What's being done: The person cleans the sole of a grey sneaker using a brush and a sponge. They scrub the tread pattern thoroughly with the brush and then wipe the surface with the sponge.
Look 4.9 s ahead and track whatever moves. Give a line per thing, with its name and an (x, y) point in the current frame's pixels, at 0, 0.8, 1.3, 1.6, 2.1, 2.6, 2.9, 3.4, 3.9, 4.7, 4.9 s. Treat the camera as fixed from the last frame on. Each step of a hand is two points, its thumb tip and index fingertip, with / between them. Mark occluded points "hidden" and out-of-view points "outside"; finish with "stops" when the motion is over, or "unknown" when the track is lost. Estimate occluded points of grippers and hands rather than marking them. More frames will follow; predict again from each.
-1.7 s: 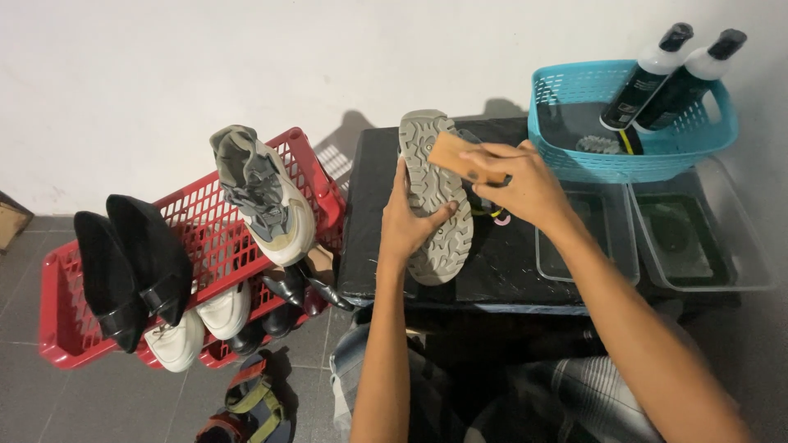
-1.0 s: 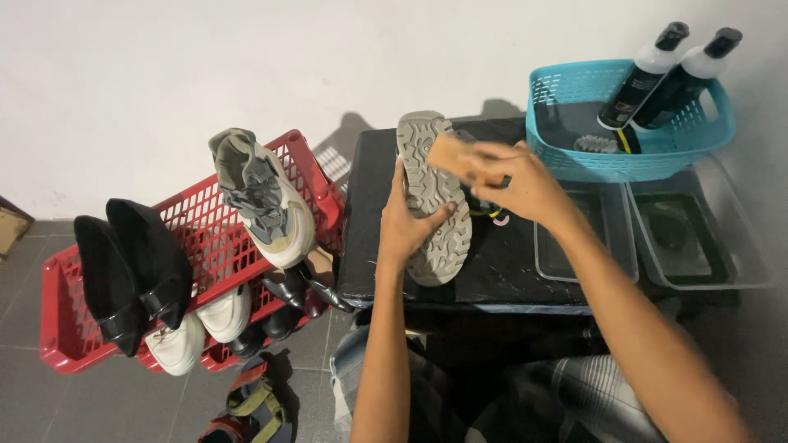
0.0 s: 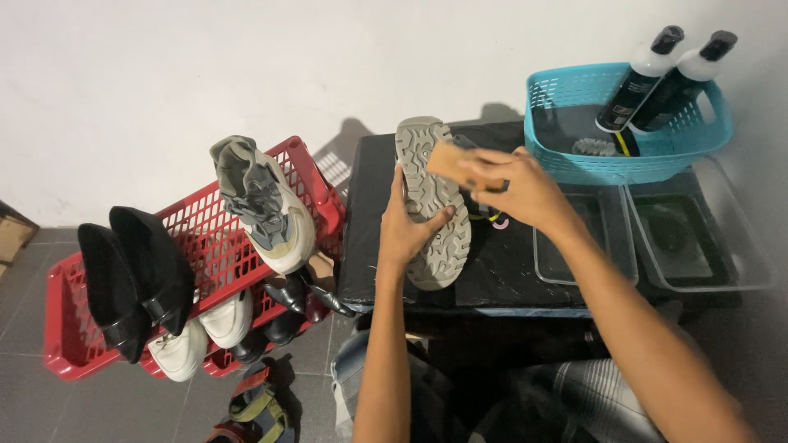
wooden scrubbing brush: (468, 167) (459, 178) (466, 156) (459, 166) (464, 156) (457, 157) (457, 157) (449, 166) (442, 176) (448, 167) (449, 165)
right hand: (472, 196)/(457, 165) (464, 203)/(445, 181) (467, 184)/(463, 159) (466, 196)/(457, 170) (469, 180)/(465, 164) (465, 182)/(466, 175) (463, 183)/(464, 172) (453, 190)/(442, 165) (448, 198)/(433, 172) (456, 194)/(446, 169) (459, 192)/(447, 171)

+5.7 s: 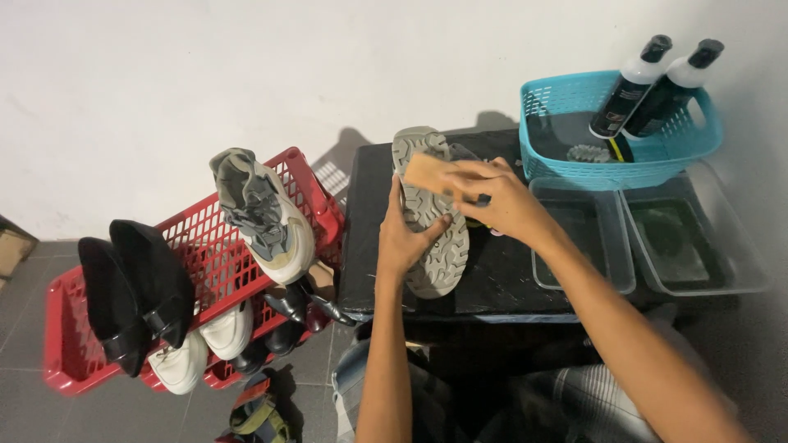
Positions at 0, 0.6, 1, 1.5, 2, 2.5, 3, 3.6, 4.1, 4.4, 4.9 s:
right hand: (456, 204)/(446, 181) (451, 197)/(444, 169) (453, 190)/(445, 164) (453, 191)/(452, 177) (455, 197)/(443, 169) (450, 192)/(443, 171) (454, 193)/(447, 166) (451, 193)/(441, 168) (451, 193)/(444, 167) (454, 194)/(448, 169) (440, 200)/(430, 173)

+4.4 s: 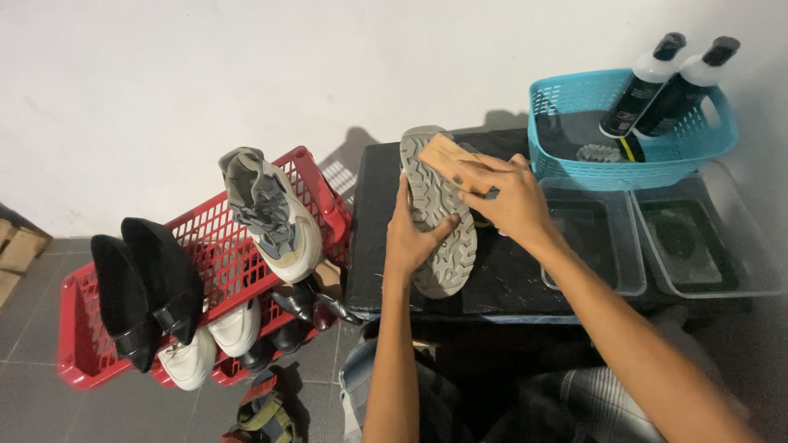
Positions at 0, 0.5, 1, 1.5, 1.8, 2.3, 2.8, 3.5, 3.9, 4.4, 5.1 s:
wooden scrubbing brush: (459, 165) (448, 176) (446, 174) (441, 180) (439, 183) (447, 172) (449, 166) (444, 174) (444, 171) (439, 177) (457, 168)
right hand: (462, 193)/(457, 168) (448, 200)/(438, 172) (448, 200)/(438, 173) (443, 203)/(434, 179) (442, 202)/(433, 181) (455, 197)/(446, 175) (457, 190)/(452, 171) (447, 197)/(443, 177) (448, 194)/(446, 177) (447, 201)/(437, 181) (467, 193)/(458, 171)

